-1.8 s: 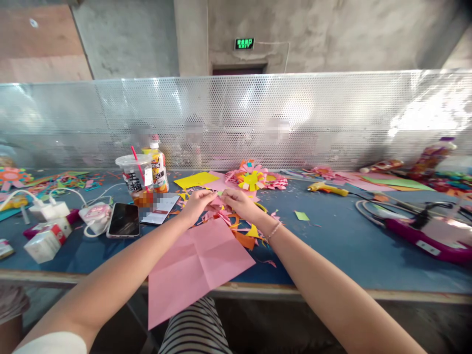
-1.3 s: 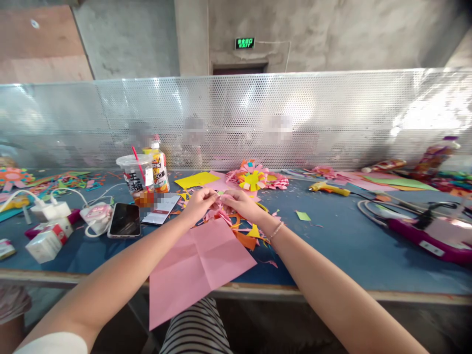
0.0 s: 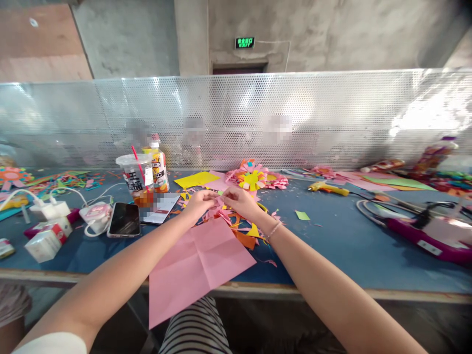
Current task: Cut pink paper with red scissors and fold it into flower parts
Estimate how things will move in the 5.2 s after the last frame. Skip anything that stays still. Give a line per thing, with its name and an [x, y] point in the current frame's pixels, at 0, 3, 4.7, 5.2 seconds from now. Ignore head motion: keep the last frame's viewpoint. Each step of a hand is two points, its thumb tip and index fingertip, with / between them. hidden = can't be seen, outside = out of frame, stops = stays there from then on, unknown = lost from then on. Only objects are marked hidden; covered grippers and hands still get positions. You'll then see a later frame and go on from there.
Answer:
small pink paper piece: [218, 202] [211, 190] [218, 199] [216, 204]
left hand: [219, 202]/[221, 196] [201, 188]/[202, 188] [199, 195]/[201, 192] [212, 208]/[212, 209]
right hand: [223, 196]/[224, 201] [224, 198]/[224, 201] [246, 212]/[248, 205] [254, 201]/[258, 200]

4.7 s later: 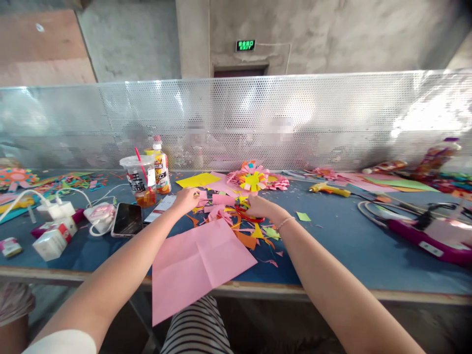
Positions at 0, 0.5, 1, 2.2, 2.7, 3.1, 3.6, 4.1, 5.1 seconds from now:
red-handled scissors: [242, 204] [248, 198] [274, 177] [251, 199] stops
small pink paper piece: [219, 200] [217, 205] [218, 203] [220, 203] [221, 203] [221, 204] [220, 203] [208, 188] [201, 198]
left hand: [199, 196]/[201, 193] [213, 209]/[213, 210] [208, 203]/[211, 203] [213, 207]/[214, 204] [215, 204]/[216, 199] [209, 206]/[213, 204] [209, 207]/[214, 209] [201, 199]/[212, 192] [199, 202]/[201, 199]
right hand: [246, 213]/[248, 206] [254, 202]/[258, 201] [266, 177]/[272, 183] [253, 202]/[256, 200] unknown

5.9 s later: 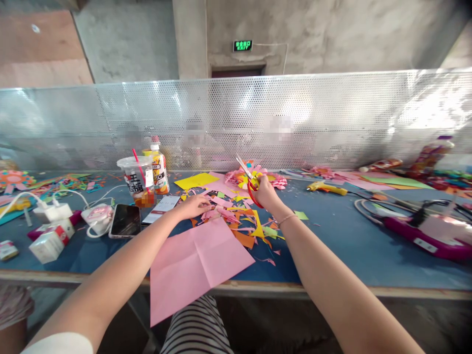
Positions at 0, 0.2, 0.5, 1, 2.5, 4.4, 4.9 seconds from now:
red-handled scissors: [251, 180] [247, 194] [223, 205] [222, 205] [224, 205] [290, 191] [288, 190]
small pink paper piece: [212, 202] [211, 202] [209, 209] [209, 205] [202, 200] hidden hidden
left hand: [211, 208]/[213, 207] [210, 209]/[213, 206] [211, 216]/[214, 208] [209, 216]/[213, 207] [203, 202]/[204, 202] unknown
right hand: [248, 188]/[254, 181] [238, 199]/[244, 189] [225, 211]/[228, 204] [223, 209]/[230, 205] [228, 217]/[231, 208] [317, 176]/[295, 178] [298, 170]/[285, 176]

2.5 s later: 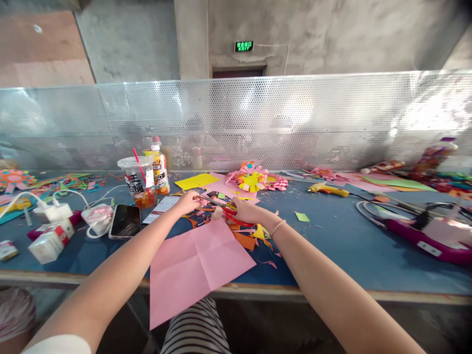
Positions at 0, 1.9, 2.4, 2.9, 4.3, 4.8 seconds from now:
red-handled scissors: [224, 206] [292, 192] stops
smooth pink paper sheet: [223, 186] [223, 186] [223, 186] [224, 179] hidden [240, 171]
right hand: [229, 218]/[232, 209] [319, 178]/[296, 179] [299, 171]/[287, 177] [309, 175]/[299, 186] [309, 187]/[302, 189] [306, 181]/[300, 187]

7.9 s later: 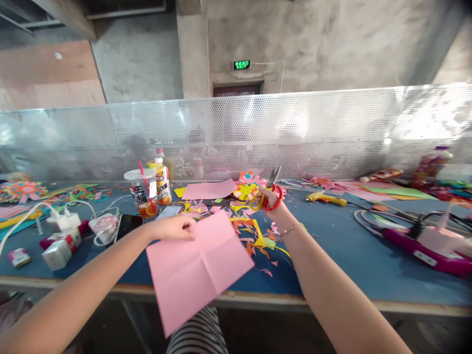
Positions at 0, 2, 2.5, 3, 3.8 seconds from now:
red-handled scissors: [271, 190] [254, 190] [256, 187] [255, 186] [268, 185]
creased pink paper sheet: [200, 262] [215, 191] [220, 193] [221, 195] [234, 202]
left hand: [194, 237]/[191, 237] [202, 192]/[201, 193] unknown
right hand: [258, 188]/[263, 192] [245, 195]/[251, 201] [248, 189]/[251, 193] [247, 195]/[254, 189] [259, 189]/[266, 183]

